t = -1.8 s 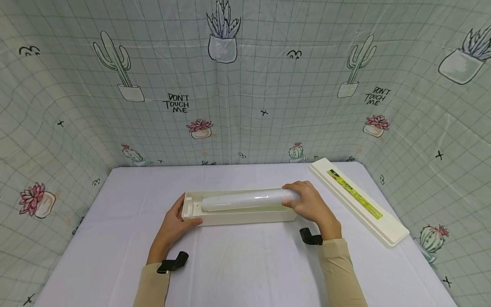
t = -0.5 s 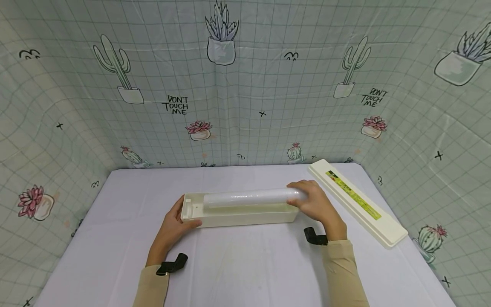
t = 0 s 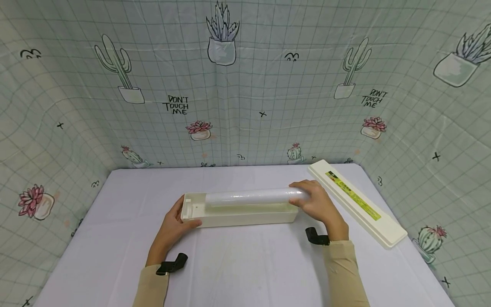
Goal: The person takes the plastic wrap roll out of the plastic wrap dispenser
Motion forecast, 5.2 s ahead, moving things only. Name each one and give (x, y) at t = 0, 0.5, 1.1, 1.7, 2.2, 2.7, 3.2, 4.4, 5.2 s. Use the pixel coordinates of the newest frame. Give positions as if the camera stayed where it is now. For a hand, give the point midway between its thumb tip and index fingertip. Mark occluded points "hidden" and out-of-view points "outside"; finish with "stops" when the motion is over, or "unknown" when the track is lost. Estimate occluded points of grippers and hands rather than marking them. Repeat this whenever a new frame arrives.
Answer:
white plastic wrap roll: (258, 197) (261, 195) (265, 192) (270, 188) (273, 186) (281, 184) (285, 183) (292, 182) (294, 183)
right hand: (290, 193) (294, 191) (298, 189) (303, 188) (307, 187) (315, 186) (318, 186) (325, 187) (326, 188)

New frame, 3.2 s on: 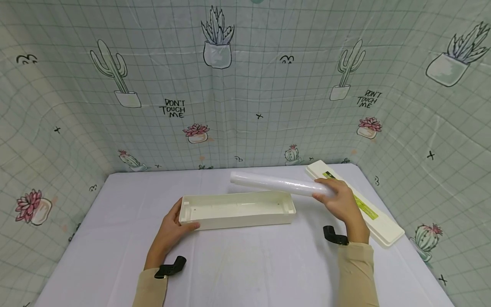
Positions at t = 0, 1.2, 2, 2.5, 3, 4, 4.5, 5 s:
white plastic wrap roll: (282, 184) (290, 183) (291, 184) (287, 185) (290, 188) (302, 184) (307, 184) (309, 183)
right hand: (315, 187) (322, 187) (323, 188) (319, 189) (321, 193) (332, 192) (338, 192) (339, 190)

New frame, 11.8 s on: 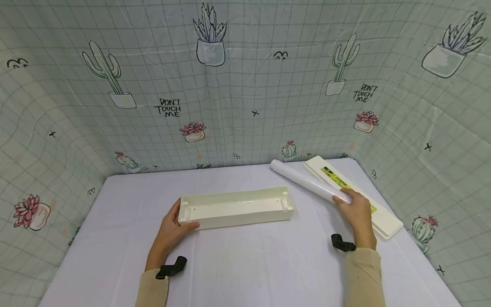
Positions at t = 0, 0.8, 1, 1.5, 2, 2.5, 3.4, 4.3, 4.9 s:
right hand: (338, 192) (334, 196) (332, 198) (330, 199) stops

